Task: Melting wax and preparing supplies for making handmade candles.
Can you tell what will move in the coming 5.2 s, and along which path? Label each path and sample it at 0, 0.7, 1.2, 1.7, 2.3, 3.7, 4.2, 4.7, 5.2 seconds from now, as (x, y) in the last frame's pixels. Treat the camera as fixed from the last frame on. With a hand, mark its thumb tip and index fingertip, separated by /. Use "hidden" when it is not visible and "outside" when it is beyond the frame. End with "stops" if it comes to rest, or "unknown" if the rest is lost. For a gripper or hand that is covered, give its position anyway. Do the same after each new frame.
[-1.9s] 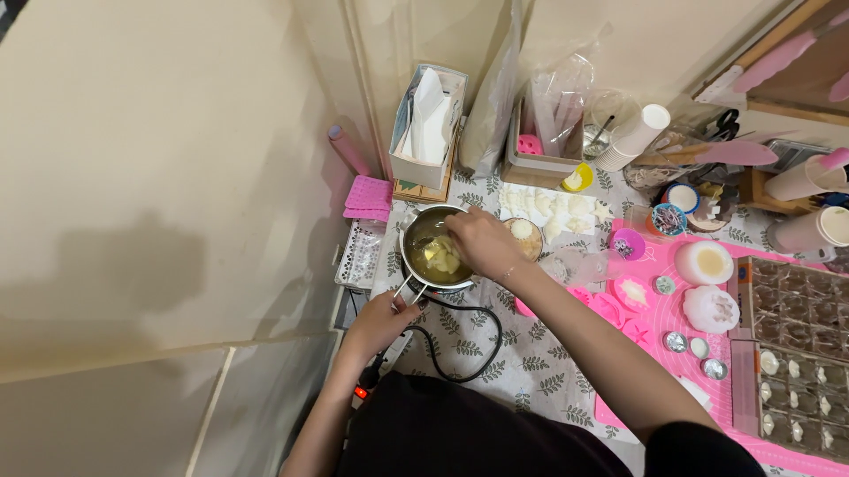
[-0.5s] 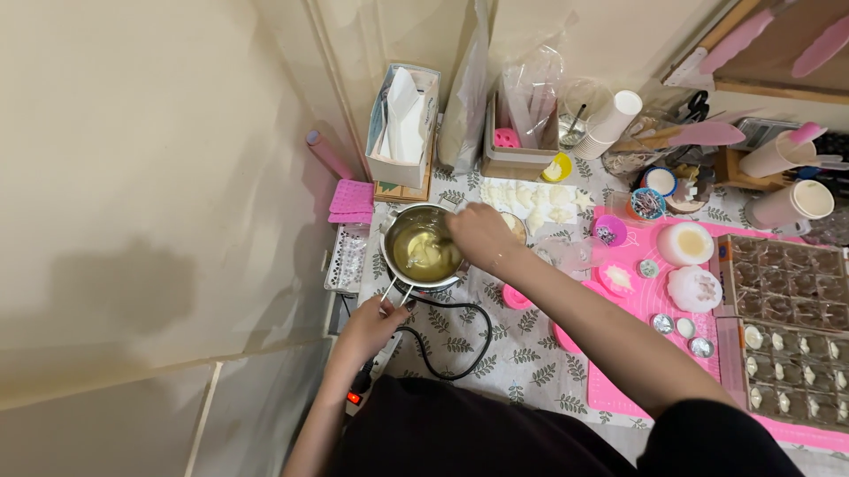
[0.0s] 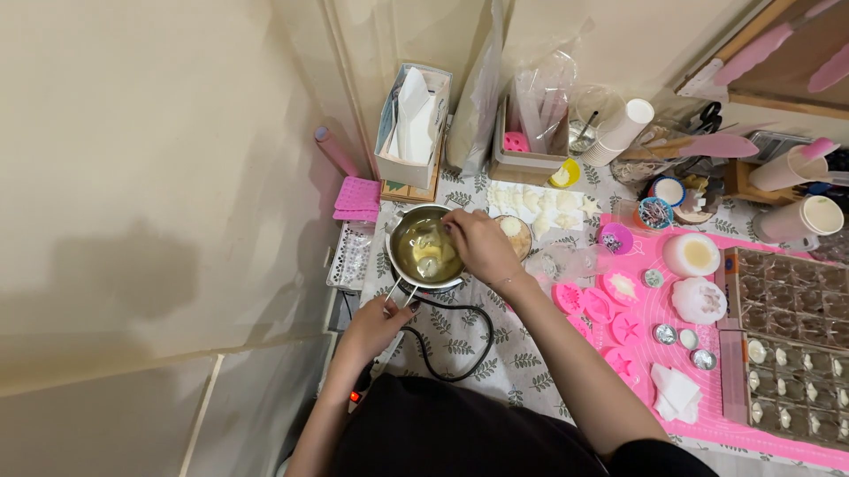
small metal spoon: (436, 228) (412, 235) (435, 250) (449, 235) (449, 231) (427, 252) (445, 258) (449, 234) (427, 236)
right hand: (450, 228)/(448, 222) (420, 234)/(416, 231) (446, 246)/(441, 243) (466, 242)/(458, 236) (471, 244)/(461, 232) (448, 260)/(437, 254) (456, 260)/(449, 258) (469, 244)/(459, 236) (453, 245)/(442, 237)

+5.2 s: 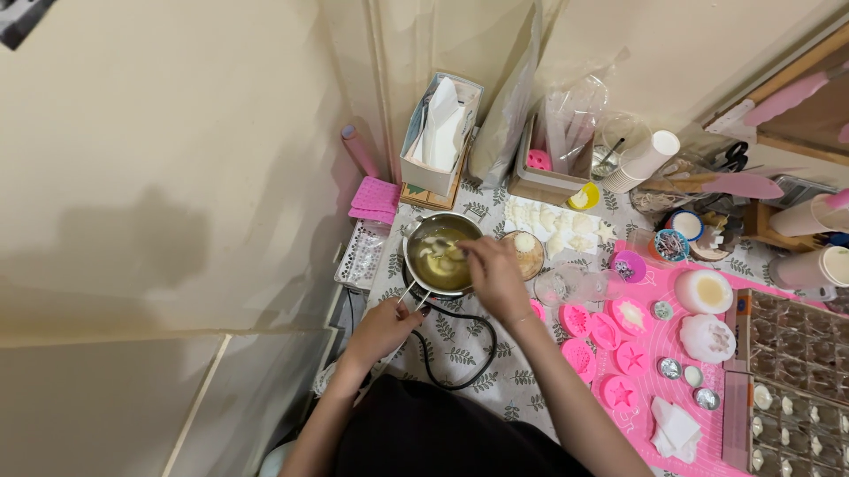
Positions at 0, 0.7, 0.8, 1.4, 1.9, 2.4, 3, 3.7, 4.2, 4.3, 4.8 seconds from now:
small metal spoon: (446, 245) (430, 245) (449, 236) (454, 240) (434, 267) (462, 259) (464, 257) (458, 247) (440, 254) (454, 243) (433, 266)
right hand: (471, 257)/(460, 248) (459, 255)/(447, 248) (468, 250)/(458, 241) (473, 254)/(464, 244) (454, 275)/(443, 266) (477, 270)/(467, 262) (480, 266)/(473, 258) (481, 258)/(471, 249) (468, 265)/(456, 256) (474, 257)/(464, 248) (456, 271)/(447, 266)

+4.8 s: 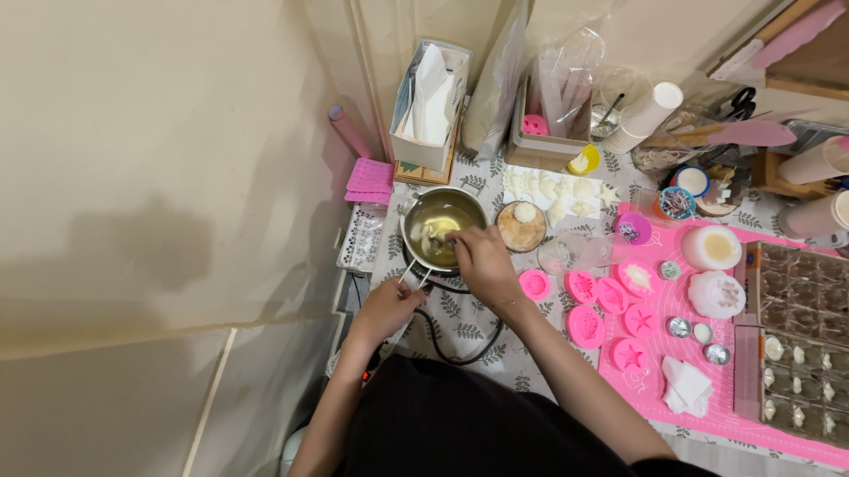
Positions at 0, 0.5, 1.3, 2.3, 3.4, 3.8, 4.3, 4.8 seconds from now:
small metal spoon: (436, 240) (468, 222) (463, 224) (445, 246) (461, 209) (443, 245) (468, 231) (464, 218)
right hand: (460, 243)/(451, 239) (480, 226)/(473, 221) (479, 227)/(472, 222) (469, 240)/(459, 239) (477, 219)/(468, 213) (465, 248)/(455, 243) (486, 233)/(477, 228) (481, 223)/(474, 216)

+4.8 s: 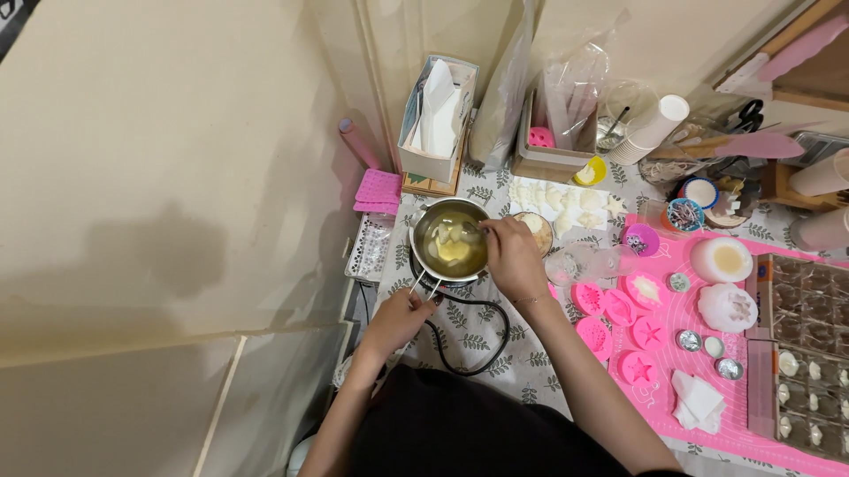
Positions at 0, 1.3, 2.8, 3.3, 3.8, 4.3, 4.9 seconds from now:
small metal spoon: (474, 229) (481, 240) (469, 247) (456, 227) (473, 238) (464, 238) (455, 229)
right hand: (491, 234)/(484, 228) (500, 247)/(491, 241) (491, 250)/(483, 245) (477, 240)/(465, 231) (493, 242)/(484, 236) (485, 248)/(475, 239) (469, 235)/(463, 228)

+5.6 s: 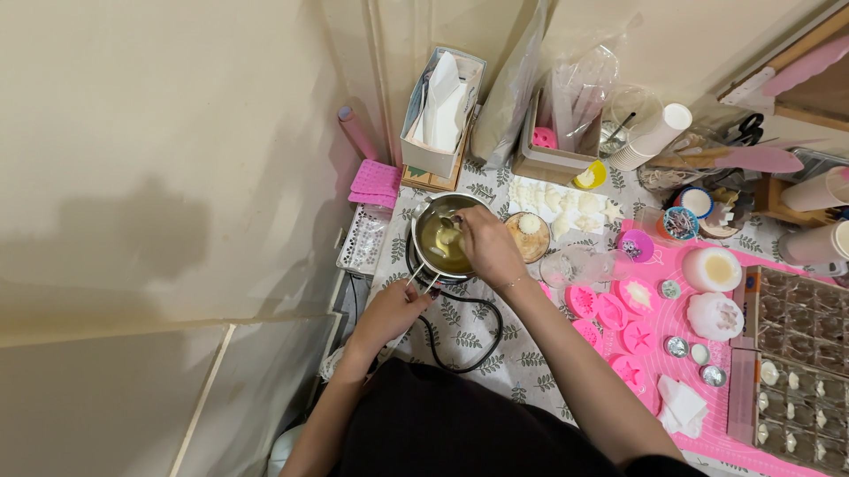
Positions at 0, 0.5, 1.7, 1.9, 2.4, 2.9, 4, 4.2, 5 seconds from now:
small metal spoon: (450, 220) (462, 234) (449, 225) (442, 224) (439, 232) (445, 226) (440, 232) (441, 228) (453, 232)
right hand: (464, 226)/(460, 216) (474, 229)/(473, 229) (462, 228)/(459, 223) (456, 230)/(452, 222) (457, 234)/(451, 228) (460, 229)/(455, 222) (456, 235)/(450, 227) (455, 233)/(450, 225) (465, 235)/(462, 230)

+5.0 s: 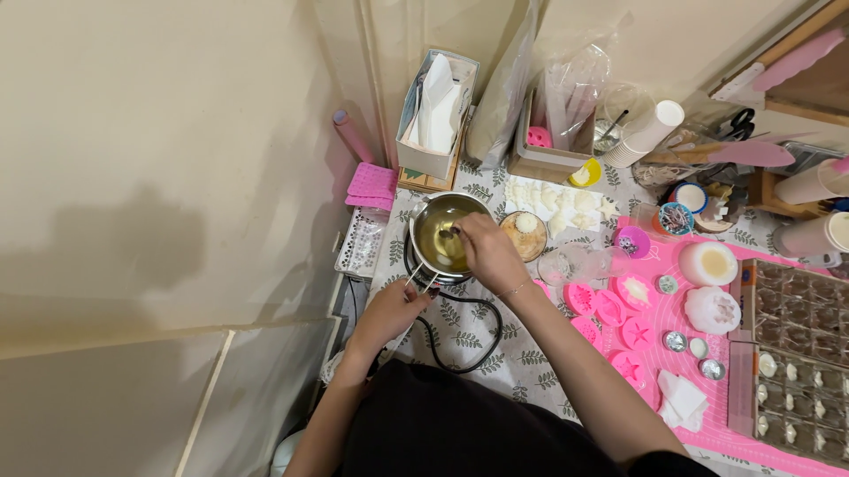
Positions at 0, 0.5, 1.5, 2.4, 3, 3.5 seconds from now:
small metal spoon: (450, 232) (465, 244) (468, 243) (465, 241) (460, 234) (451, 235)
right hand: (461, 235)/(458, 230) (478, 246)/(476, 242) (485, 239)/(481, 235) (480, 245)/(476, 238) (476, 238)/(473, 234) (464, 238)/(461, 233)

